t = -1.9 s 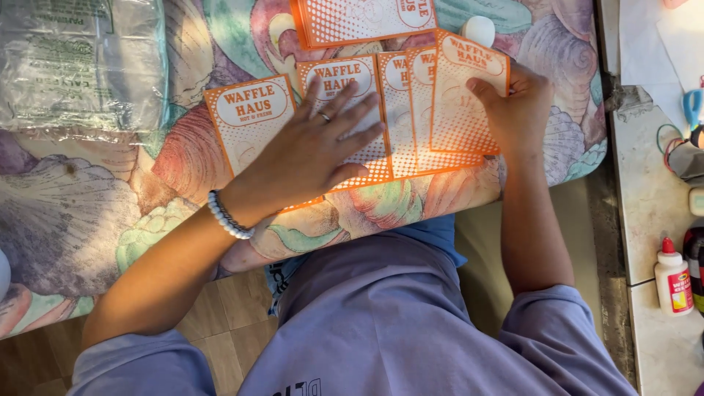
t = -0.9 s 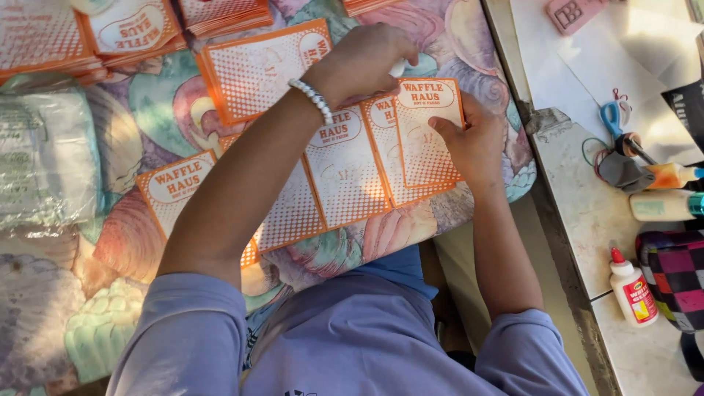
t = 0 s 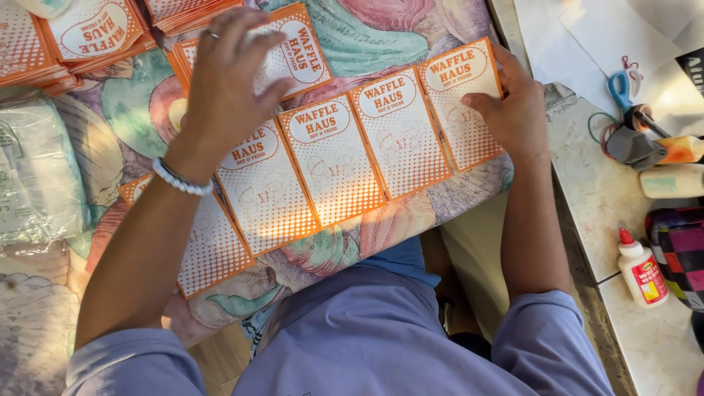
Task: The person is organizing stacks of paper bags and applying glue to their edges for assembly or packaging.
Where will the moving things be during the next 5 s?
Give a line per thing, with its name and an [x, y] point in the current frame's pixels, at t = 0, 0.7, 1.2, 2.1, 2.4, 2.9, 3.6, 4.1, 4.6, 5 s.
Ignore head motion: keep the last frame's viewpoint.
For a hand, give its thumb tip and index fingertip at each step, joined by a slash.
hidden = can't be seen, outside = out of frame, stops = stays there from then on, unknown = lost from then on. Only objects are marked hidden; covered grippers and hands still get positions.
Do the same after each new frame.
orange and white Waffle Haus paper bag: [466, 103] [474, 114] [450, 141] [434, 148] [446, 148] [451, 147] [456, 150] [451, 154] stops
white glue bottle with red tip: [642, 272] [642, 272] [642, 272] [642, 272] [642, 272] [642, 272] [643, 264] [676, 283] [644, 258] [601, 225]
left hand: [298, 87]/[289, 42] [389, 193]/[405, 161] [390, 194]/[405, 159] [398, 219]/[407, 187] [398, 226]/[411, 189] [393, 216]/[408, 186] [398, 198]/[408, 181] [339, 239]/[347, 213] [247, 278]/[244, 220] [407, 242]/[424, 213]
right hand: [468, 99]/[486, 45] [460, 178]/[466, 165] [440, 195]/[444, 184] [457, 196]/[449, 193] [510, 172]/[498, 173] [603, 206]/[607, 187] [635, 284]/[657, 258] [679, 274]/[668, 278] unknown

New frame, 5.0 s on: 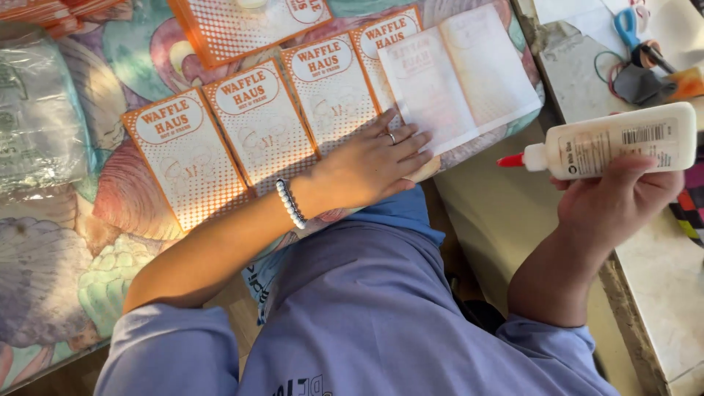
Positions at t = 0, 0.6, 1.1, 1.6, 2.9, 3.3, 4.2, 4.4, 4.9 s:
orange and white Waffle Haus paper bag: [460, 80] [458, 88] [455, 87] [456, 88] [463, 87] [465, 85] [467, 81] [463, 82] [419, 89]
white glue bottle with red tip: [611, 145] [507, 140] [493, 137] [502, 136] [521, 127] [528, 121] [630, 143] [620, 164] [569, 153]
left hand: [413, 182]/[429, 153] [412, 183]/[417, 162] [412, 181]/[416, 161] [412, 184]/[417, 160] [404, 186]/[420, 155] [407, 184]/[420, 154] [419, 148]/[447, 127] [412, 121]/[430, 96] [421, 149]/[423, 126]
right hand: [647, 159]/[636, 152] [485, 143]/[504, 134] [478, 136]/[491, 136] [487, 135]/[497, 133] [508, 128]/[507, 134] [515, 123]/[512, 132] [599, 141]/[590, 144] [588, 154]/[579, 159] [534, 151]/[543, 151]

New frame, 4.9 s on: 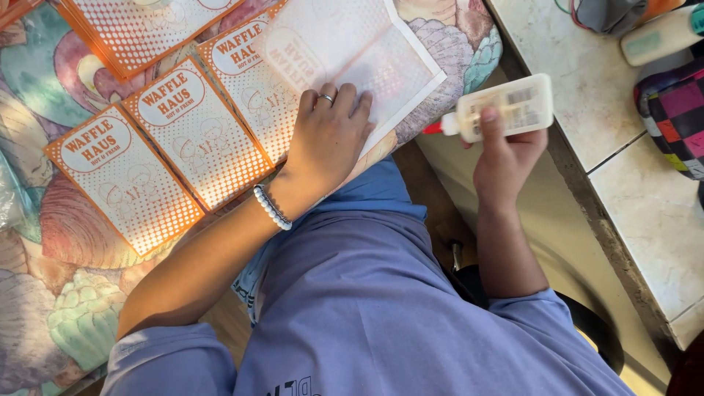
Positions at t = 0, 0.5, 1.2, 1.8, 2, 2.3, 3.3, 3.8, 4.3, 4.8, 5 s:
orange and white Waffle Haus paper bag: [350, 58] [343, 65] [342, 69] [342, 68] [340, 69] [341, 70] [341, 71] [354, 66] [368, 61] [384, 55] [385, 69]
white glue bottle with red tip: [498, 110] [416, 134] [413, 137] [426, 126] [477, 76] [442, 107] [561, 39] [637, 110] [601, 106] stops
left hand: [371, 123]/[367, 98] [349, 149]/[355, 113] [349, 142]/[352, 116] [347, 141]/[352, 120] [347, 147]/[350, 119] [348, 146]/[351, 117] [348, 151]/[351, 111] unknown
right hand: [489, 106]/[501, 103] [391, 140]/[404, 126] [390, 139]/[406, 129] [406, 128]/[431, 111] [453, 72]/[463, 77] [420, 104]/[438, 96] [546, 38]/[594, 22] [635, 93]/[675, 112] [622, 94]/outside [627, 101]/outside [635, 105]/outside

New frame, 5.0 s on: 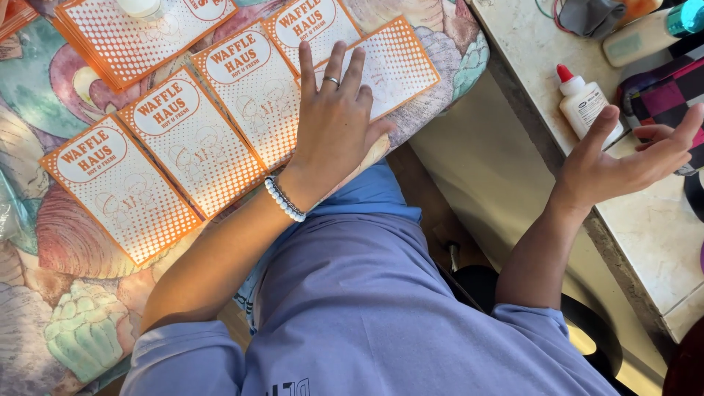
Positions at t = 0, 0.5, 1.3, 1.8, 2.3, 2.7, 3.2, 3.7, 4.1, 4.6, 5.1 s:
orange and white Waffle Haus paper bag: [376, 75] [381, 81] [340, 174] [308, 164] [307, 171] [308, 180] [329, 168] [322, 165] [326, 161] [340, 180] [341, 179]
left hand: [397, 126]/[362, 93] [366, 79]/[360, 29] [303, 154]/[297, 147] [285, 166]/[285, 162] [249, 169]/[247, 156] [277, 158]/[281, 157] [246, 164]/[242, 154] [238, 160]/[236, 155] [238, 158]/[235, 152] [327, 223]/[317, 178] [326, 227]/[314, 178]
right hand: [618, 104]/[698, 105] [475, 103]/[525, 73] [385, 135]/[484, 57] [304, 171]/[315, 127] [348, 166]/[377, 63] [342, 168]/[344, 98] [390, 116]/[450, 38] [385, 115]/[442, 31] [378, 111]/[421, 31] [346, 139]/[341, 121] [352, 173]/[339, 134]

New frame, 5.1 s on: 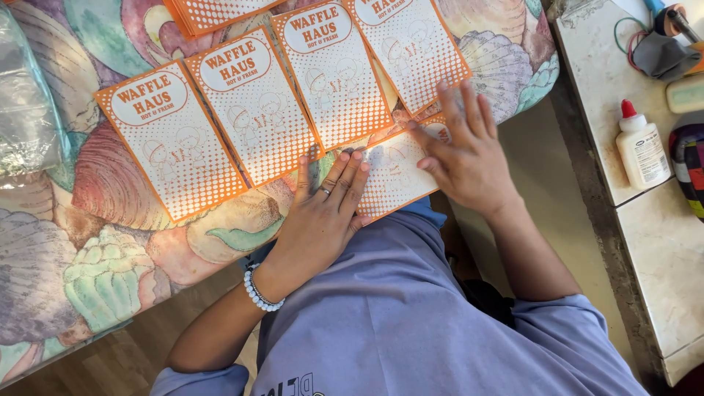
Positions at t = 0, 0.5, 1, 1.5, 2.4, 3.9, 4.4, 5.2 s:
orange and white Waffle Haus paper bag: [398, 171] [400, 167] [399, 167] [427, 168] [496, 60] [493, 106] [493, 106] hidden
orange and white Waffle Haus paper bag: [406, 46] [406, 46] [406, 46] [406, 46] [416, 12] [472, 47] [467, 33] [462, 36]
left hand: [372, 216]/[371, 165] [368, 221]/[361, 166] [364, 221]/[356, 166] [412, 212]/[402, 163] [437, 68]/[428, 80] [412, 113]/[414, 93] [412, 101]/[411, 76] [410, 107]/[409, 70]
right hand: [412, 167]/[403, 125] [457, 143]/[448, 105] [418, 162]/[403, 121] [432, 203]/[440, 169] [516, 52]/[532, 15] [573, 113]/[616, 97] [498, 113]/[517, 74] [630, 163]/[660, 128]

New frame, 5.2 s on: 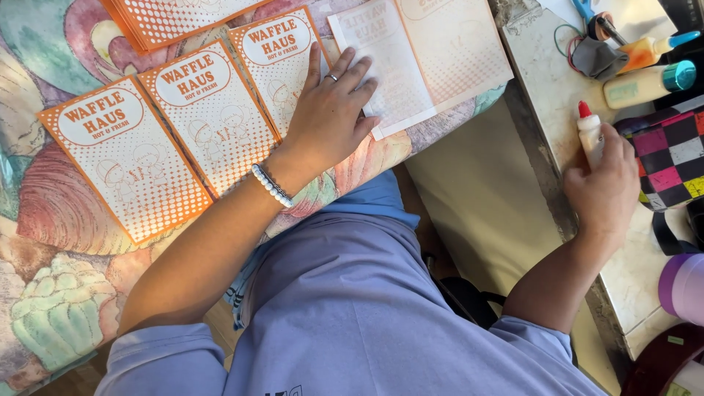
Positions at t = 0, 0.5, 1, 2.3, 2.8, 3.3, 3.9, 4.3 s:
orange and white Waffle Haus paper bag: [421, 51] [419, 55] [424, 63] [415, 60] stops
white glue bottle with red tip: [592, 136] [626, 165] [467, 126] [448, 115] [426, 124] [428, 127] [462, 114] [452, 120]
right hand: [581, 161]/[603, 128] [606, 165]/[640, 156] [462, 134]/[485, 116] [430, 117]/[437, 116] [403, 121]/[417, 129] [405, 122]/[418, 126] [442, 104]/[451, 109] [434, 111]/[441, 118]

